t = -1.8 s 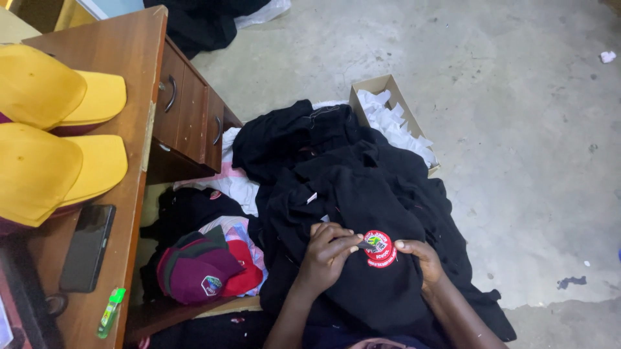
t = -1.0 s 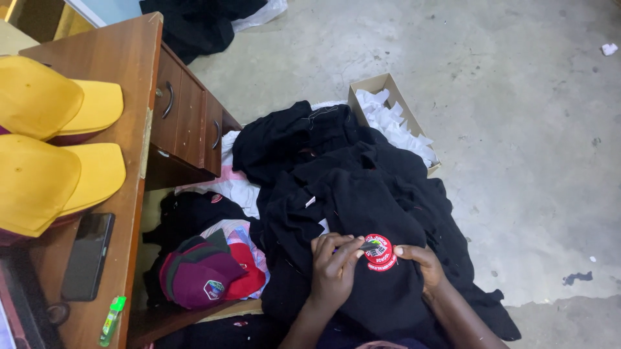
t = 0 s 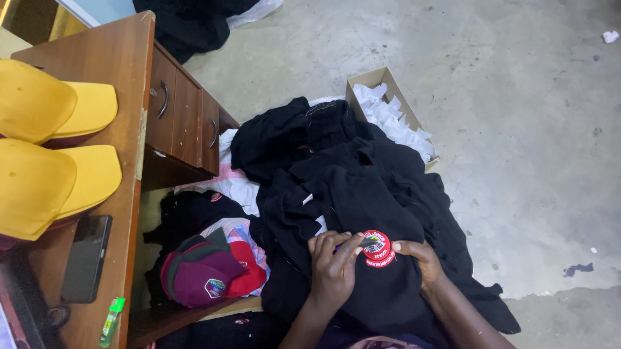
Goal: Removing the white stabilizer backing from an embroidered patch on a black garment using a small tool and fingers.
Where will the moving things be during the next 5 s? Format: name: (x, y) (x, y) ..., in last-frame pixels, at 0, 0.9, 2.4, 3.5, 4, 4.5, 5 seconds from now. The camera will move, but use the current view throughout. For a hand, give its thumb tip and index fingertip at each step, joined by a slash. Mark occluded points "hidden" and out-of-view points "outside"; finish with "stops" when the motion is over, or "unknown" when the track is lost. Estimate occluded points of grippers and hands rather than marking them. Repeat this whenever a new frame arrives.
purple thread snips: (344, 246) (349, 235) (346, 253) (342, 233) (344, 229) stops

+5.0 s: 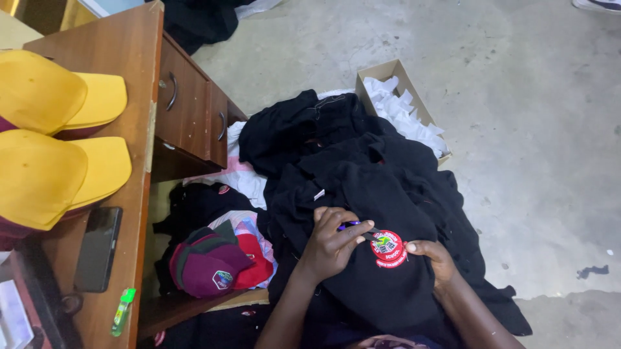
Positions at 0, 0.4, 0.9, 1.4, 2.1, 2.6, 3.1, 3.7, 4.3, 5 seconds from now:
black sweater with red embroidered patch: (376, 238) (378, 239) (376, 239) (378, 240) (377, 233) (376, 231) (369, 236) (379, 206) (378, 234) (371, 235)
purple thread snips: (353, 225) (353, 226) (352, 223) (356, 223) (356, 240) (381, 256) (386, 266) hidden hidden hidden
green lighter: (123, 311) (123, 311) (123, 311) (123, 311) (123, 311) (123, 311) (123, 311) (123, 311) (123, 311) (132, 288)
left hand: (364, 239)/(372, 223) (363, 238)/(373, 224) (363, 231)/(371, 226) (366, 233)/(374, 225) (371, 251)/(376, 235) (398, 274)/(401, 257) (396, 274)/(397, 256) (254, 229)/(236, 206) (61, 324)/(57, 320) (136, 293)/(127, 289)
right hand: (415, 249)/(400, 250) (415, 248)/(399, 248) (416, 247)/(401, 247) (414, 250)/(397, 243) (414, 241)/(402, 244) (412, 238)/(395, 234) (410, 247)/(395, 234) (433, 221)/(428, 203) (428, 242)/(418, 238) (416, 258)/(398, 238)

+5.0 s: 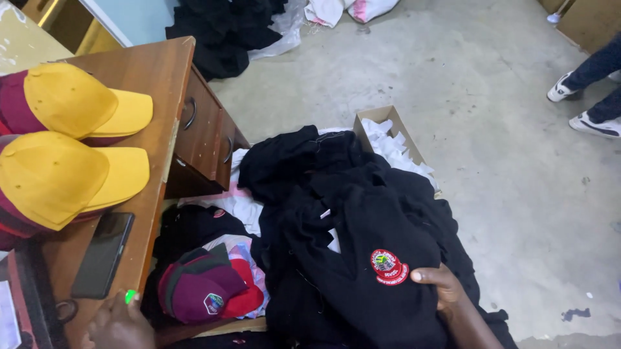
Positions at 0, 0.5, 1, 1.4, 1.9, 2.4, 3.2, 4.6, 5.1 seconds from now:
purple thread snips: hidden (89, 333) (89, 333) (89, 333) (89, 333) (89, 333) (89, 333) (89, 333) (111, 326)
green lighter: (129, 299) (398, 334) (355, 281) (348, 280) (345, 279) (343, 275) (346, 277) (101, 307) (109, 302)
left hand: (134, 304)/(125, 299) (388, 315)/(405, 316) (351, 270)/(365, 283) (339, 267)/(344, 291) (335, 265)/(345, 288) (333, 263)/(341, 284) (340, 268)/(344, 288) (112, 300)/(76, 294) (87, 327)/outside
right hand: (417, 277)/(399, 258) (420, 250)/(398, 251) (416, 275)/(386, 280) (409, 281)/(388, 282) (408, 282)/(388, 281) (407, 282)/(391, 280) (408, 270)/(393, 272) unknown

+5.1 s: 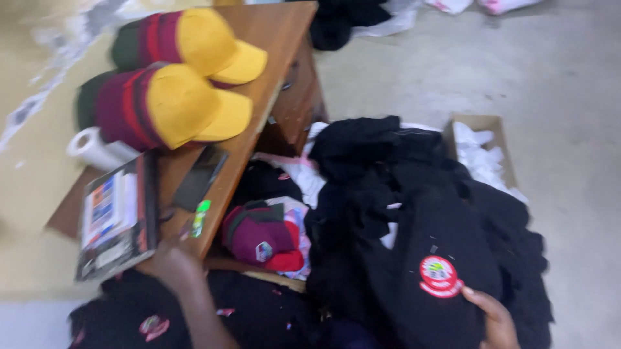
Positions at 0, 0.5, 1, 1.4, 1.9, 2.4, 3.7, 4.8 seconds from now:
black sweater with red embroidered patch: (432, 254) (444, 261) (429, 260) (431, 263) stops
purple thread snips: (192, 244) (217, 242) (412, 290) (425, 298) stops
left hand: (180, 236)/(145, 241) (231, 266)/(241, 259) (419, 294)/(426, 272) (433, 304)/(434, 278) (431, 299)/(431, 273) (433, 301)/(433, 277) (433, 303)/(435, 275) (432, 301)/(440, 279)
right hand: (471, 312)/(466, 299) (474, 315)/(473, 300) (467, 298)/(453, 291) (471, 304)/(460, 295) (470, 308)/(460, 302) (472, 309)/(463, 300) (470, 312)/(463, 302) (475, 302)/(462, 297)

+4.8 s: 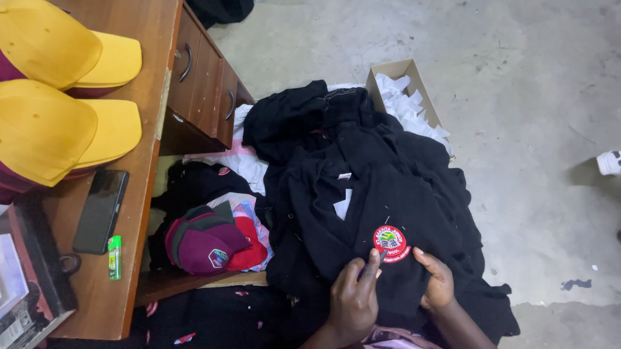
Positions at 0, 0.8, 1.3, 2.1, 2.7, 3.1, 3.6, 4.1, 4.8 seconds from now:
purple thread snips: (375, 264) (368, 265) (369, 266) (369, 265) (359, 253) (358, 251) (358, 248) (360, 247) (361, 235)
left hand: (375, 274)/(377, 252) (373, 270)/(370, 248) (374, 270)/(370, 249) (371, 269)/(371, 248) (368, 260)/(376, 240) (370, 258)/(377, 239) (371, 251)/(376, 237) (370, 251)/(378, 238) (363, 246)/(367, 226)
right hand: (422, 255)/(410, 254) (424, 262)/(409, 259) (424, 263)/(406, 261) (424, 265)/(406, 260) (428, 264)/(405, 261) (427, 264)/(405, 260) (428, 266)/(406, 263) (429, 265)/(408, 261) (420, 262)/(405, 257)

